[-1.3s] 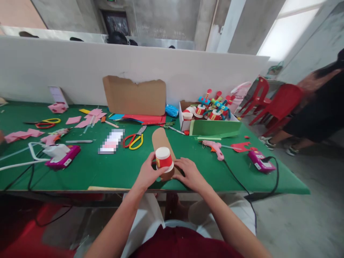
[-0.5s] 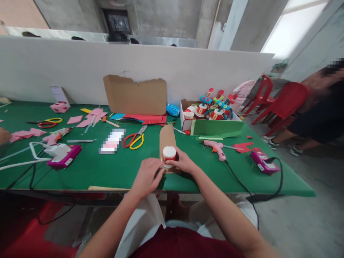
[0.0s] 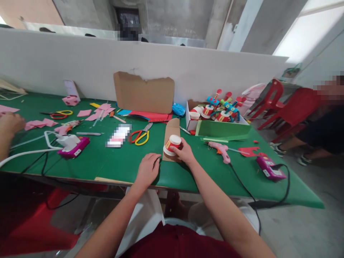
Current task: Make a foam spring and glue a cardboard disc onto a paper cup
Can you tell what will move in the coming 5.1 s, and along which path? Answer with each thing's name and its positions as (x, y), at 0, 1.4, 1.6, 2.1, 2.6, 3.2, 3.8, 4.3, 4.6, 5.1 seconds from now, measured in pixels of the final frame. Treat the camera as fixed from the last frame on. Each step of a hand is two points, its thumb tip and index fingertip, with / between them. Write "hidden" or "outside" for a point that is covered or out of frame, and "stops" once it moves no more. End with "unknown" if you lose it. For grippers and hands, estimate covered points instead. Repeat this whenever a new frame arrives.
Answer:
red and white paper cup: (173, 145) (170, 151) stops
white pen: (185, 130) (185, 130) (185, 130) (185, 130) (185, 130) (179, 117) (150, 144) (152, 144) (152, 145) (150, 150)
left hand: (160, 159)/(164, 156) (158, 150)/(168, 145) (160, 150)/(170, 138) (172, 152)/(177, 144) (179, 128)/(180, 130) (180, 119)/(182, 119) (155, 142)/(153, 143) (157, 143)/(156, 145) (157, 144)/(156, 146) (155, 149)/(155, 151)
right hand: (169, 147)/(172, 138) (168, 158)/(168, 144) (168, 158)/(168, 144) (168, 157)/(168, 143) (168, 159)/(169, 146) (168, 160)/(169, 146) (168, 157)/(168, 145) stops

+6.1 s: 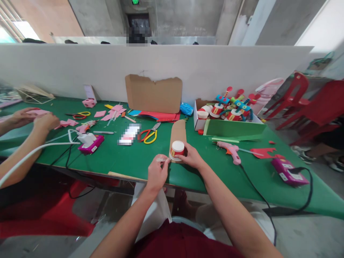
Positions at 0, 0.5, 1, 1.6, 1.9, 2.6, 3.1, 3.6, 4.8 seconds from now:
white pen: (162, 160) (168, 167) (175, 174) (154, 147) (171, 139) (179, 145) (194, 127) (199, 136) (185, 128)
left hand: (167, 158)/(169, 161) (171, 165)/(173, 165) (177, 168)/(179, 167) (159, 146)/(161, 145) (174, 140)/(177, 137) (179, 150)/(185, 143) (170, 151)/(181, 140) (172, 149)/(179, 152) (178, 148)/(175, 153)
right hand: (175, 156)/(175, 145) (174, 156)/(175, 144) (174, 156)/(175, 144) (175, 156)/(175, 143) (175, 156)/(175, 144) (185, 144)/(176, 137) (187, 134)/(187, 134) (186, 138)/(188, 137) (175, 133)/(179, 138)

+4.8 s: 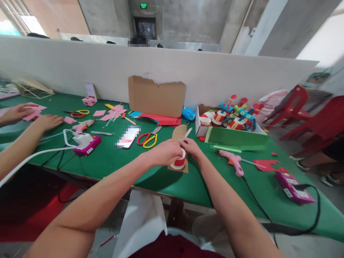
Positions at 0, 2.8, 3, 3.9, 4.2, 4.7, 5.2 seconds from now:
red and white paper cup: (179, 159) hidden (179, 152) (182, 159) stops
white pen: (187, 135) (178, 139) (179, 140) (184, 140) (186, 140) stops
right hand: (176, 139)/(180, 144) (174, 144)/(176, 147) (175, 146)/(177, 148) (176, 147)/(178, 152) stops

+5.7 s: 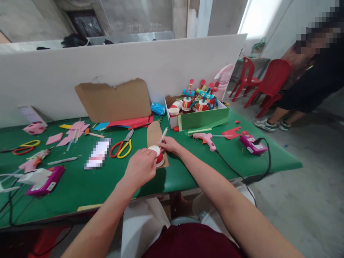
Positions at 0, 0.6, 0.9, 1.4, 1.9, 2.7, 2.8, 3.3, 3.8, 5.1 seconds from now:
white pen: (163, 135) (167, 135) (169, 137) (173, 140) (175, 144) (176, 150) (176, 150) (176, 152) (175, 153) (162, 182)
right hand: (157, 144)/(158, 146) (160, 144)/(160, 145) (163, 144)/(163, 145) (166, 147)/(166, 148) (167, 150)/(168, 152) (167, 155)/(167, 157) (167, 156)/(167, 157) (167, 158)/(167, 159) (166, 159)/(165, 160) (154, 178)/(151, 176)

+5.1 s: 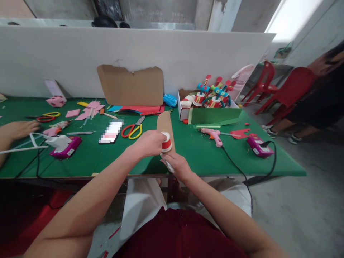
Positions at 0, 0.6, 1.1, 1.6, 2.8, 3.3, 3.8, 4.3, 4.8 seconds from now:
red and white paper cup: (166, 142) (167, 141) (166, 139) (167, 139) (168, 139) (167, 139) (168, 142) (157, 103) (180, 110)
brown cardboard strip: (165, 127) (165, 127) (165, 127) (165, 127) (165, 127) (165, 127) (165, 127) (165, 127) (165, 135)
white pen: (168, 165) (164, 163) (166, 165) (169, 164) (186, 149) (181, 131) (178, 133) stops
left hand: (159, 145)/(160, 146) (159, 146)/(160, 146) (160, 145)/(160, 146) (161, 145)/(160, 146) (163, 144)/(161, 146) (164, 143)/(164, 145) (167, 144)/(166, 141) (155, 100)/(156, 102) (163, 116)/(162, 112)
right hand: (162, 160)/(159, 159) (160, 158)/(158, 156) (161, 159)/(161, 156) (164, 159)/(163, 157) (178, 145)/(176, 144) (182, 131)/(177, 127) (177, 132)/(176, 129) (181, 112)/(172, 113) (177, 113)/(186, 105)

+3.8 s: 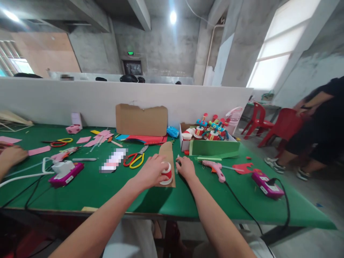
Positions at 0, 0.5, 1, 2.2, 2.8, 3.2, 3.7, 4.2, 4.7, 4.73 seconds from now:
red and white paper cup: (167, 173) (159, 136) (179, 142) (173, 145) (165, 150) (165, 145) stops
brown cardboard strip: (167, 158) (167, 158) (164, 163) (156, 164) (148, 163) (150, 165) (150, 165) (150, 164) (155, 165) (155, 165)
white pen: (178, 164) (177, 165) (177, 165) (177, 165) (177, 164) (177, 163) (177, 163) (184, 155) stops
left hand: (166, 176)/(166, 173) (158, 132)/(159, 134) (164, 147)/(164, 142) (153, 142)/(151, 143) stops
right hand: (177, 163)/(176, 160) (181, 143)/(172, 144) (177, 144)/(186, 138) (174, 149)/(180, 145) (167, 156)/(166, 153) (168, 158)/(167, 153) (173, 159)/(176, 164) (159, 164)/(156, 155) (162, 162)/(160, 155) (162, 162)/(160, 155)

